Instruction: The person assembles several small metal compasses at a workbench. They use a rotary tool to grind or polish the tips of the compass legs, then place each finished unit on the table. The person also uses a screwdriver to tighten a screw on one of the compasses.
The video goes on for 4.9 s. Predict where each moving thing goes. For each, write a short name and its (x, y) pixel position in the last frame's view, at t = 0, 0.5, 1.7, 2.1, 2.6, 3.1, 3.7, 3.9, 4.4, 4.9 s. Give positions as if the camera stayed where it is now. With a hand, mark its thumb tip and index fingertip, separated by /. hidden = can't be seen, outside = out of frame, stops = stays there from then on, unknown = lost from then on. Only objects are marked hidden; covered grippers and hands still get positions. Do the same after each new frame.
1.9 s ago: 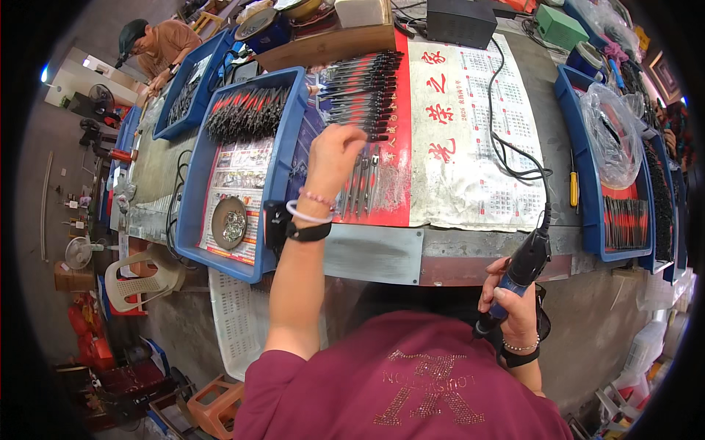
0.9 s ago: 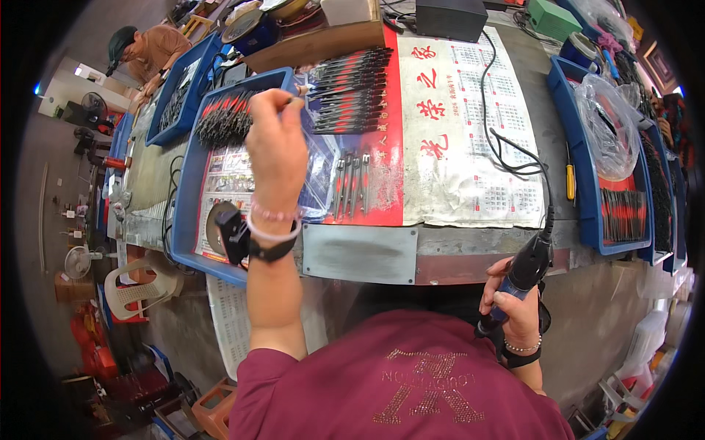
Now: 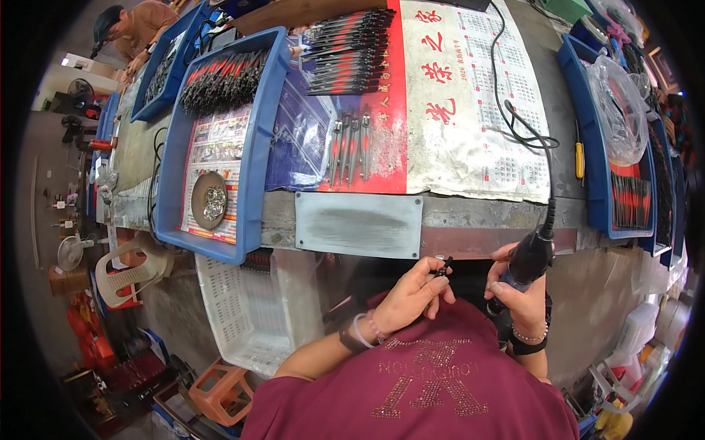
blue and black corded rotary tool: (520, 272) (498, 274) (514, 337) (489, 326) (479, 315) (468, 311) (488, 307) (489, 314) (487, 309) (489, 304)
left hand: (444, 278)/(452, 274) (434, 258)/(457, 271) (447, 275)/(459, 273) (449, 276)/(461, 274) stops
right hand: (490, 287)/(497, 256) (470, 289)/(477, 261) (487, 368)/(528, 311) (457, 359)/(490, 307) (452, 353)/(474, 292) (431, 341)/(463, 291) (456, 339)/(496, 284) (461, 350)/(494, 284) (459, 343)/(485, 282) (456, 333)/(483, 275)

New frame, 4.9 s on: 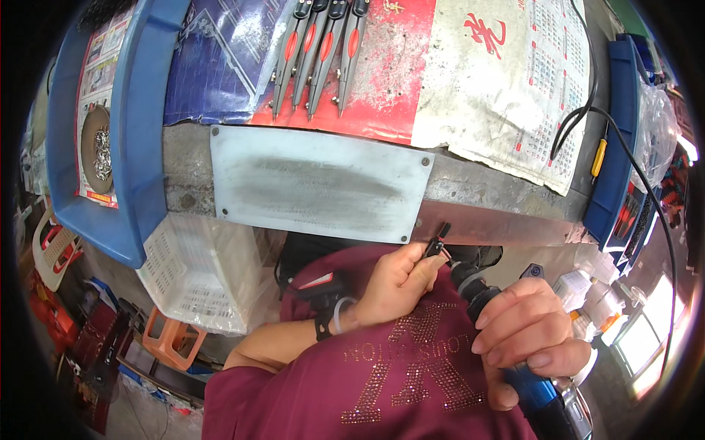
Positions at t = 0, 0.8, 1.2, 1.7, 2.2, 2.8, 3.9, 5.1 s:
black and red drawing compass: (432, 250) (408, 258) (382, 271) (431, 266) (400, 253) (402, 256) (416, 291) (397, 283)
blue and black corded rotary tool: (527, 379) (543, 150) (522, 118) (537, 131) stops
yellow-handled screwdriver: (600, 152) (600, 152) (600, 152) (595, 135) (578, 265) (483, 258) (460, 260) (455, 261)
left hand: (436, 259)/(445, 261) (406, 265)/(429, 252) (390, 259)/(416, 239) (426, 280)/(427, 259) (392, 268)/(392, 249) (401, 270)/(402, 251) (401, 303)/(408, 287) (388, 298)/(390, 281)
right hand: (482, 406)/(539, 359) (498, 155)/(542, 117) (490, 125)/(524, 100) (599, 141)/(604, 138) (603, 259)/(583, 234) (479, 279)/(470, 267) (439, 277)/(441, 277) (431, 279)/(432, 268)

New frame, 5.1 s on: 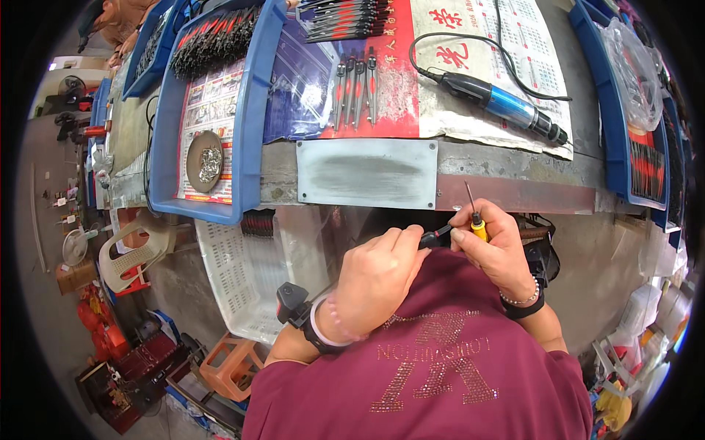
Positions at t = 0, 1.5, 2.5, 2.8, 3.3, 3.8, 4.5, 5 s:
black and red drawing compass: (427, 239) (412, 221) (406, 213) (406, 214) (408, 215) stops
yellow-handled screwdriver: (477, 224) (460, 247) (459, 238) (460, 238) (460, 235) (468, 240) (453, 240) (451, 236)
left hand: (422, 253)/(419, 233) (414, 228)/(414, 206) (414, 219)/(424, 215) (415, 220)/(423, 217) (415, 222)/(422, 216) (410, 226)/(409, 210) (406, 222)/(407, 205) (409, 225)/(409, 212)
right hand: (456, 235)/(455, 227) (461, 260)/(463, 234) (464, 253)/(462, 225) (465, 254)/(463, 225) (466, 254)/(464, 227) (463, 252)/(462, 224) (457, 238)/(445, 234) (449, 249)/(445, 228)

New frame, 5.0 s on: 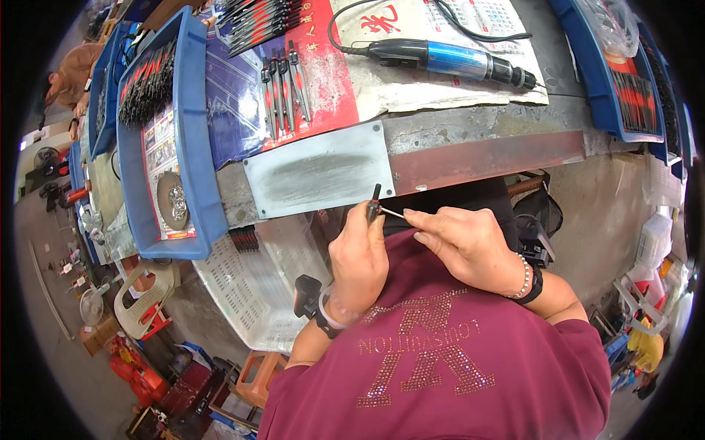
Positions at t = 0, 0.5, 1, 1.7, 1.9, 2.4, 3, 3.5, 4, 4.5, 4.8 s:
black and red drawing compass: (372, 212) (376, 205) (384, 207) (401, 222) (403, 229) (402, 229) (404, 235) (393, 252) (381, 240) (399, 270) (407, 261)
yellow-handled screwdriver: (419, 222) (440, 144) (456, 123) stops
left hand: (375, 217)/(372, 203) (377, 219)/(366, 190) (385, 220)/(387, 204) (395, 233)/(403, 216) (395, 241)/(403, 227) (394, 240)/(404, 226) (395, 249)/(405, 237) (394, 236)/(413, 224) (385, 244)/(395, 234) (405, 231)/(428, 257) (408, 228)/(428, 257)
right hand: (421, 235)/(410, 214) (455, 166)/(441, 143) (395, 249)/(390, 238) (392, 251)/(408, 261) (391, 261)/(406, 272) (390, 259)/(403, 269) (394, 268)/(403, 278) (390, 270)/(396, 280) (419, 218)/(409, 210) (432, 219)/(418, 230) (432, 212)/(421, 229)

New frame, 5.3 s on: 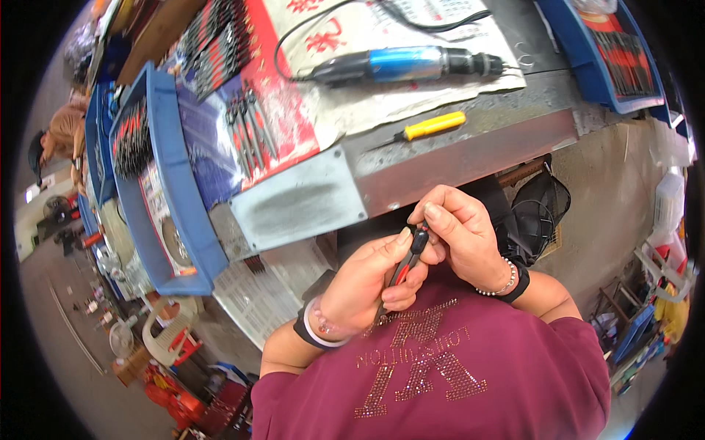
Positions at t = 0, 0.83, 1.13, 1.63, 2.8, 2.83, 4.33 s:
black and red drawing compass: (405, 266) (453, 225) (427, 234) (399, 241) (393, 246) (392, 247) (326, 286)
left hand: (403, 230)/(430, 258) (434, 183)/(471, 213) (405, 191)/(447, 216) (381, 200)/(422, 221) (379, 208)/(414, 227) (380, 208)/(414, 227) (311, 302)/(288, 279)
right hand: (430, 206)/(416, 223) (465, 149)/(445, 172) (428, 149)/(413, 175) (398, 159)/(385, 185) (393, 166)/(386, 193) (393, 167)/(386, 193) (310, 259)/(321, 261)

